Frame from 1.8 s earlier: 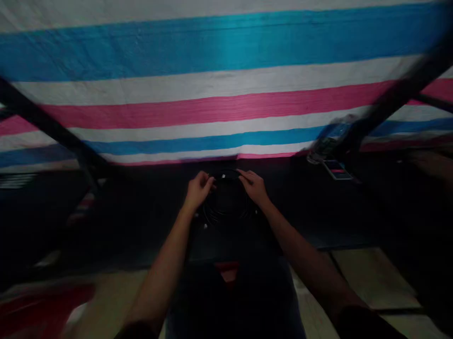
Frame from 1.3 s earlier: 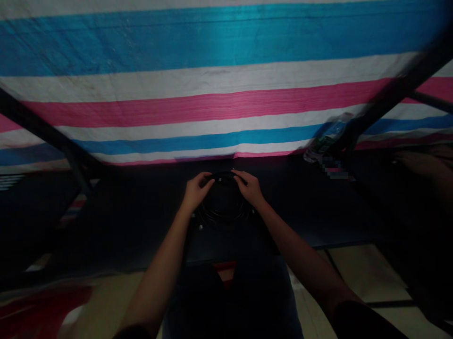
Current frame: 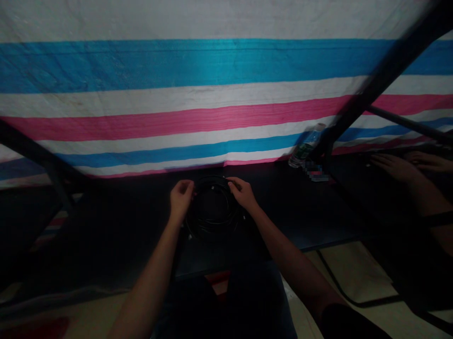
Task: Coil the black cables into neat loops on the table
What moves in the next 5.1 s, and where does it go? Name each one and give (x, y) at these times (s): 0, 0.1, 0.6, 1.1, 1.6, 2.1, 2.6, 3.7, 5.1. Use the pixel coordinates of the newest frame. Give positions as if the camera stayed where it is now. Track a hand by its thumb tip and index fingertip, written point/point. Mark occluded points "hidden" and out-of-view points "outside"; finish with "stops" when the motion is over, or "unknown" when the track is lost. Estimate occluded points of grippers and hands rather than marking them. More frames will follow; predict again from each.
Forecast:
left hand: (193, 183)/(192, 183) (196, 184)/(193, 182) (200, 189)/(196, 183) (197, 192)/(198, 188) (198, 193)/(196, 188) (198, 187)/(198, 187) (198, 189)/(202, 181) (198, 186)/(190, 178) (195, 186)/(193, 180)
right hand: (229, 183)/(224, 180) (226, 185)/(222, 181) (223, 193)/(219, 184) (225, 191)/(223, 186) (224, 190)/(221, 186) (225, 186)/(223, 183) (231, 179)/(229, 181) (224, 183)/(222, 184) unknown

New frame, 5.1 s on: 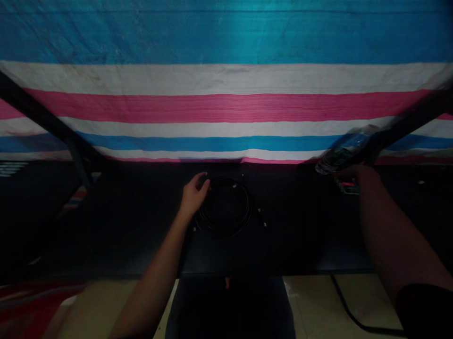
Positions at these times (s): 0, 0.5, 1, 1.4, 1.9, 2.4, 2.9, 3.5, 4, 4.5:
black cable with silver plugs: (222, 203) (223, 204) (221, 204) (224, 200) (229, 199) (225, 209) (225, 232) (223, 241) (230, 218) (231, 223)
left hand: (209, 181)/(207, 173) (209, 181)/(206, 174) (211, 183)/(207, 174) (213, 183)/(212, 174) (212, 186)/(212, 179) (189, 220)/(207, 212) (195, 240)/(199, 246) (199, 229)/(203, 222) (211, 200)/(208, 205) (153, 214)/(155, 218)

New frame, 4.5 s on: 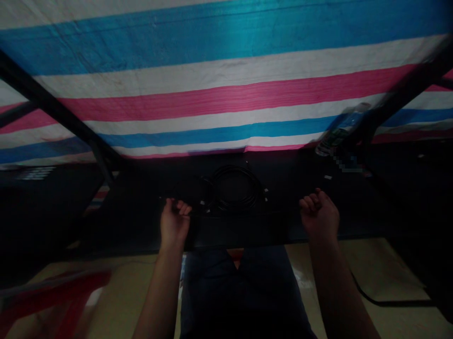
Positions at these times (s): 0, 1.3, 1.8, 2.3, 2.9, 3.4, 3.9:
black cable with silver plugs: (241, 200) (238, 204) (240, 213) (242, 223) (218, 205) (256, 207) (246, 194)
left hand: (172, 197)/(174, 200) (149, 201)/(158, 202) (80, 227)/(97, 225) (85, 213)/(90, 216) (128, 201)/(122, 202) (245, 181)/(240, 182) (128, 186)/(126, 196)

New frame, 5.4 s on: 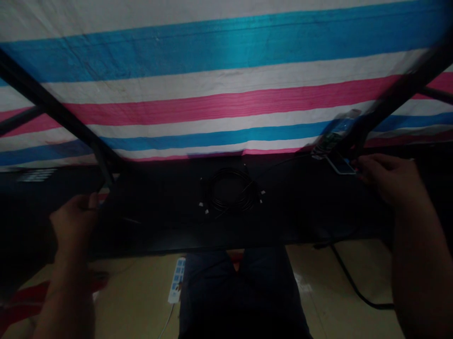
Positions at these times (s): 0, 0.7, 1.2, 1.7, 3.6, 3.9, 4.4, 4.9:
black cable with silver plugs: (237, 198) (235, 153) (245, 186) (236, 184) (275, 264) (246, 250) (237, 233) (242, 229)
right hand: (357, 162)/(357, 162) (316, 157)/(314, 155) (300, 171)/(304, 181) (310, 165)/(321, 175) (250, 204)/(245, 201) (238, 218)/(235, 204) (250, 234)/(261, 189) (255, 223)/(250, 229)

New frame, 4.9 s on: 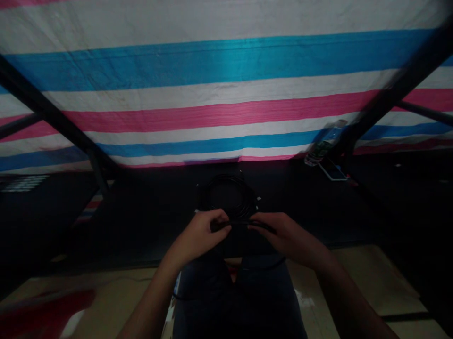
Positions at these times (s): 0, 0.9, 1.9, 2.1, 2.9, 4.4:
black cable with silver plugs: (237, 235) (242, 217) (238, 225) (242, 217) (242, 213) (249, 186)
left hand: (229, 228)/(231, 231) (222, 200)/(220, 212) (210, 197)/(214, 200) (220, 197)/(223, 196) (213, 200)/(218, 182) (221, 185)/(221, 190)
right hand: (250, 229)/(245, 235) (266, 216)/(264, 212) (291, 190)/(281, 200) (275, 201)/(264, 211) (266, 252)/(254, 198) (276, 189)/(270, 190)

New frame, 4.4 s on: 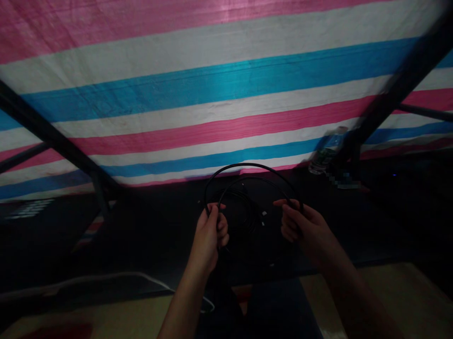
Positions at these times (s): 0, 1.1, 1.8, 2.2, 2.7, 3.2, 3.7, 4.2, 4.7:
black cable with silver plugs: (251, 202) (287, 128) (253, 162) (245, 181) (244, 195) (242, 196) (243, 204) (241, 211) (238, 211)
left hand: (221, 203)/(223, 208) (222, 188)/(217, 193) (189, 167)/(198, 171) (202, 188)/(203, 191) (216, 213)/(222, 225) (212, 207)/(218, 221) (219, 207)/(216, 220) (213, 218)/(193, 209) (207, 204)/(196, 212)
right hand: (280, 205)/(275, 205) (333, 117)/(329, 137) (300, 156)/(279, 173) (278, 171)/(264, 183) (274, 181)/(271, 189) (272, 210)/(259, 223) (270, 222)/(273, 208) (276, 198)/(272, 216) (261, 228)/(259, 221)

